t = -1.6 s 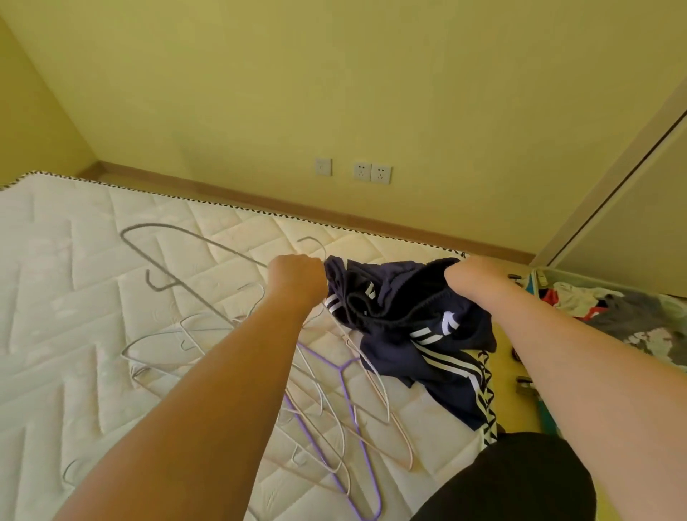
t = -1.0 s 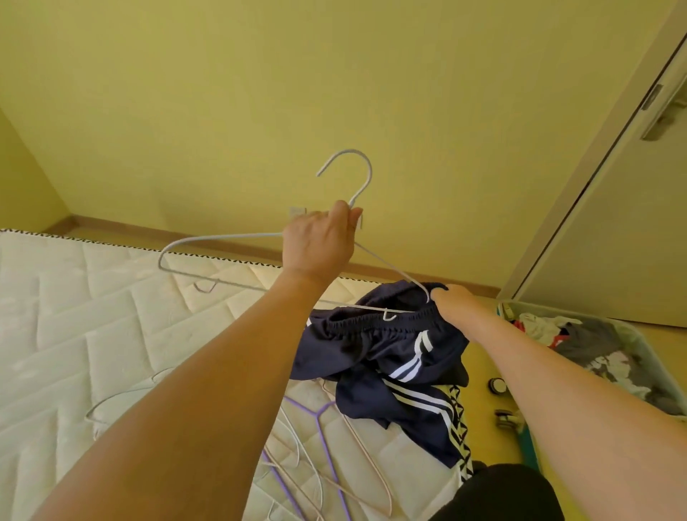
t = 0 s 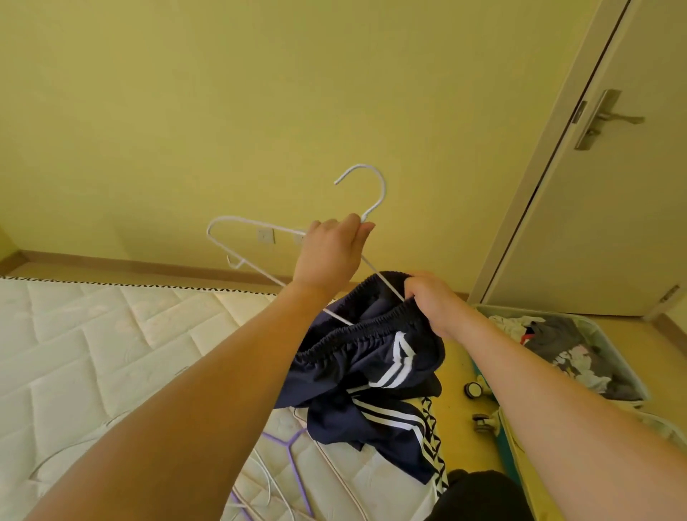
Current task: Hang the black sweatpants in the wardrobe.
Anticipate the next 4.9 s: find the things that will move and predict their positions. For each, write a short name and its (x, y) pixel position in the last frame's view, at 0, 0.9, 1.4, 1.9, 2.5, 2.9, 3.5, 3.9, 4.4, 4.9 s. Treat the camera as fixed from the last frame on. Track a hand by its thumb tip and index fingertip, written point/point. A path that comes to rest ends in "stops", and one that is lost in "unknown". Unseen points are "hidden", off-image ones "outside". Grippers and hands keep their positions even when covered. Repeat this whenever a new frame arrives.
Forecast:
black sweatpants with white stripes: (365, 371) (380, 393) (389, 398) (395, 372) (441, 356) (501, 350) outside hidden hidden hidden
white wire hanger: (322, 269) (398, 296) (387, 311) (414, 303) (451, 273) (548, 232) outside hidden hidden hidden
left hand: (366, 220)/(349, 242) (349, 325)/(342, 326) (350, 323)/(350, 326) (303, 269)/(305, 265) (365, 226)/(364, 225) (450, 212)/(462, 182) outside unknown
right hand: (411, 296)/(416, 290) (428, 276)/(437, 300) (408, 296)/(401, 310) (427, 296)/(428, 312) (457, 265)/(460, 278) (548, 212)/(545, 232) outside unknown

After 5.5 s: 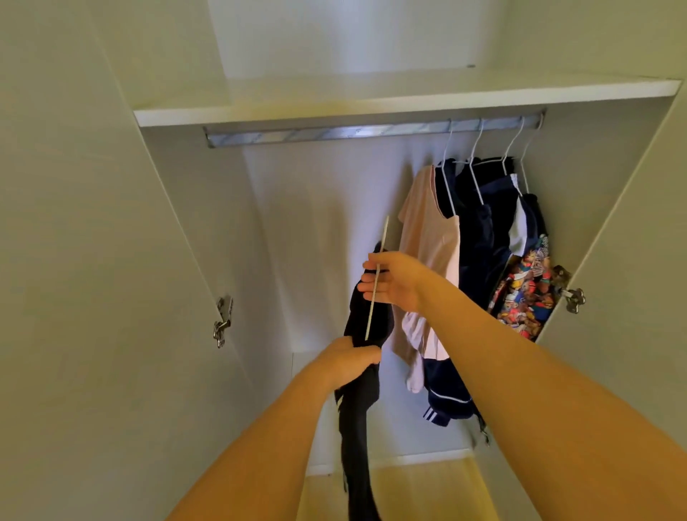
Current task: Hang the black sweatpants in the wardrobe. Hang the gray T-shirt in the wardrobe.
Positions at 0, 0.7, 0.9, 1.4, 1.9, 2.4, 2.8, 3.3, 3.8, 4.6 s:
black sweatpants with white stripes: (360, 376) (401, 288) (412, 277) (424, 260) (432, 263) (435, 271) (417, 252) (417, 252) hidden hidden
white wire hanger: (376, 288) (388, 210) (399, 189) (409, 175) (423, 182) (425, 176) (425, 176) hidden hidden hidden
left hand: (378, 358)/(373, 356) (398, 245)/(403, 241) (413, 216)/(414, 211) (423, 196)/(426, 191) (434, 206)/(439, 205) (376, 218)/(365, 218) (280, 294)/(278, 296) (209, 480)/(209, 478) outside outside
right hand: (366, 260)/(362, 271) (445, 209)/(446, 201) (453, 196)/(449, 187) (465, 185)/(463, 177) (466, 193)/(462, 184) (423, 189)/(421, 173) (326, 271)/(315, 258) (248, 443)/(232, 436) outside outside

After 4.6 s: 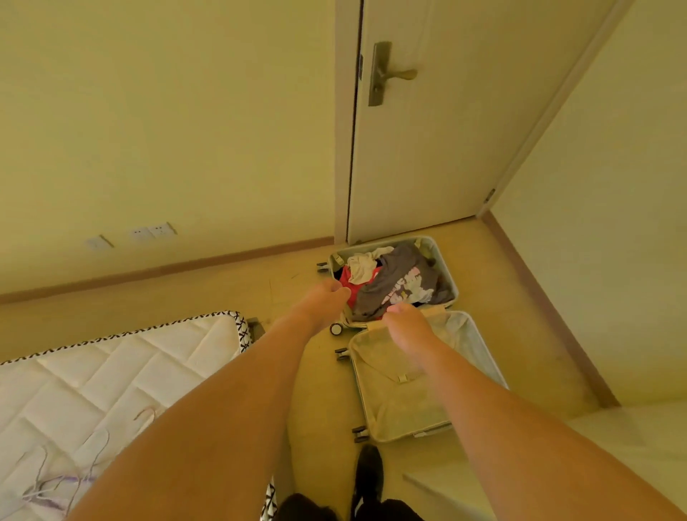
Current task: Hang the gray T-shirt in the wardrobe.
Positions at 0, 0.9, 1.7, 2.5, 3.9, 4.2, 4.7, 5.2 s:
gray printed T-shirt: (399, 281) (397, 276) (390, 277) (204, 323) (204, 401) (209, 397) (212, 403) (193, 421)
pale pink hanger: hidden hidden hidden hidden (75, 505) (51, 474) (93, 475) (47, 452)
left hand: (347, 288)/(348, 292) (363, 285)/(364, 284) (379, 262)/(384, 266) (154, 338)/(169, 328) (96, 443)/(98, 445) (67, 407)/(66, 409) (61, 420)/(73, 428) outside/(10, 400)
right hand: (389, 323)/(387, 326) (390, 293)/(392, 288) (384, 302)/(402, 286) (219, 302)/(210, 309) (152, 419)/(174, 390) (170, 410)/(179, 389) (189, 388)/(194, 373) (179, 359)/(177, 368)

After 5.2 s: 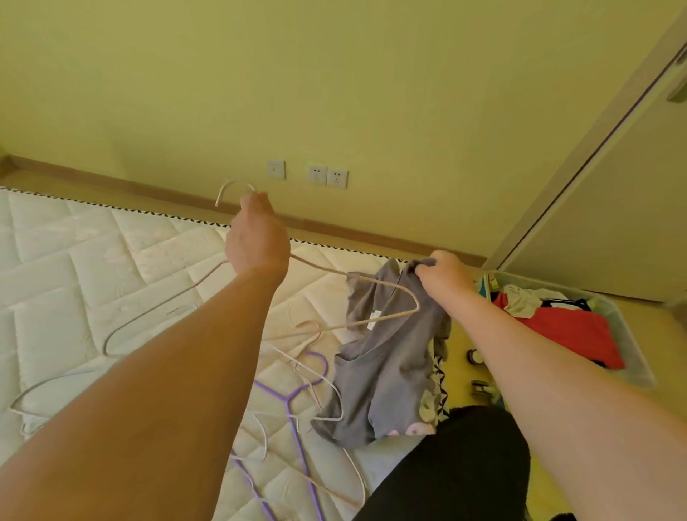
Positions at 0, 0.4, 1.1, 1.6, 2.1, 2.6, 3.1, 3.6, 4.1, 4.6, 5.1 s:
gray printed T-shirt: (386, 360) (403, 357) (406, 356) (482, 293) (580, 289) (617, 305) outside outside hidden hidden hidden
pale pink hanger: (263, 295) (298, 252) (323, 285) (459, 153) outside outside outside outside hidden hidden hidden
left hand: (256, 199)/(262, 210) (327, 142)/(324, 165) (312, 171)/(325, 198) (466, 156)/(483, 127) (498, 207)/(476, 215) (546, 121)/(543, 114) outside outside unknown
right hand: (424, 265)/(423, 273) (452, 256)/(433, 258) (442, 238)/(445, 256) (521, 138)/(532, 164) outside outside outside unknown

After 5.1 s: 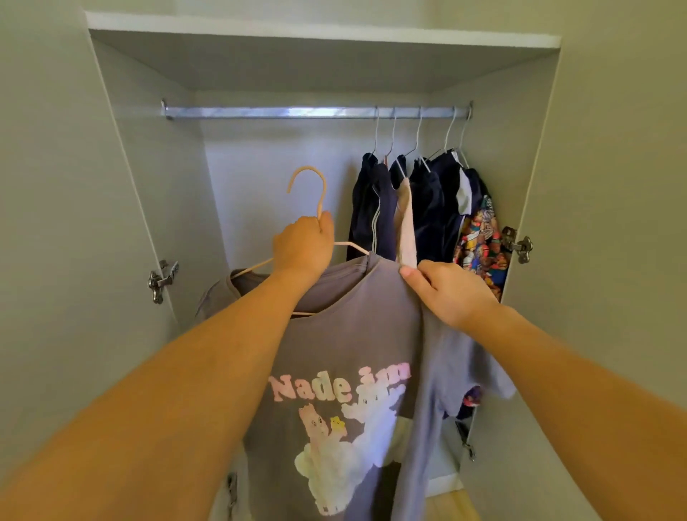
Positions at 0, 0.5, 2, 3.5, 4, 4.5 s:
gray printed T-shirt: (343, 381) (358, 243) (342, 248) hidden (376, 224) (363, 208)
pale pink hanger: (317, 263) (289, 141) (318, 162) hidden (370, 135) (366, 139)
left hand: (321, 209)/(320, 246) (295, 101)/(296, 133) (291, 161)/(288, 160) (325, 169)/(316, 174) (315, 170)/(303, 175) (258, 237)/(248, 242)
right hand: (405, 268)/(423, 290) (414, 166)/(413, 185) (331, 182)/(325, 193) unknown

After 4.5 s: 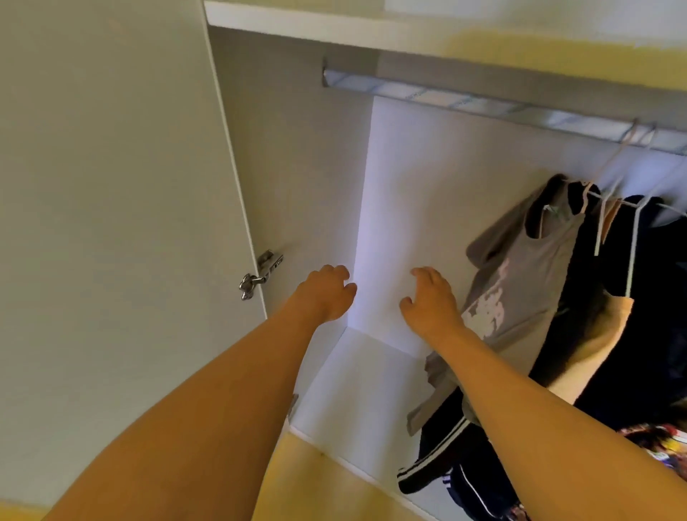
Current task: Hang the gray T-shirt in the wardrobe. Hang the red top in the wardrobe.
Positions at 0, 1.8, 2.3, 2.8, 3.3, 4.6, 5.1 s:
red top: hidden (112, 380) (112, 380) (112, 380) (104, 379) outside outside
left hand: (351, 281)/(345, 271) outside outside (63, 430)/(61, 419) (60, 399)/(55, 400) outside outside
right hand: (406, 295)/(413, 268) outside (36, 405)/(50, 392) (98, 421)/(104, 409) (90, 427)/(101, 395) outside outside

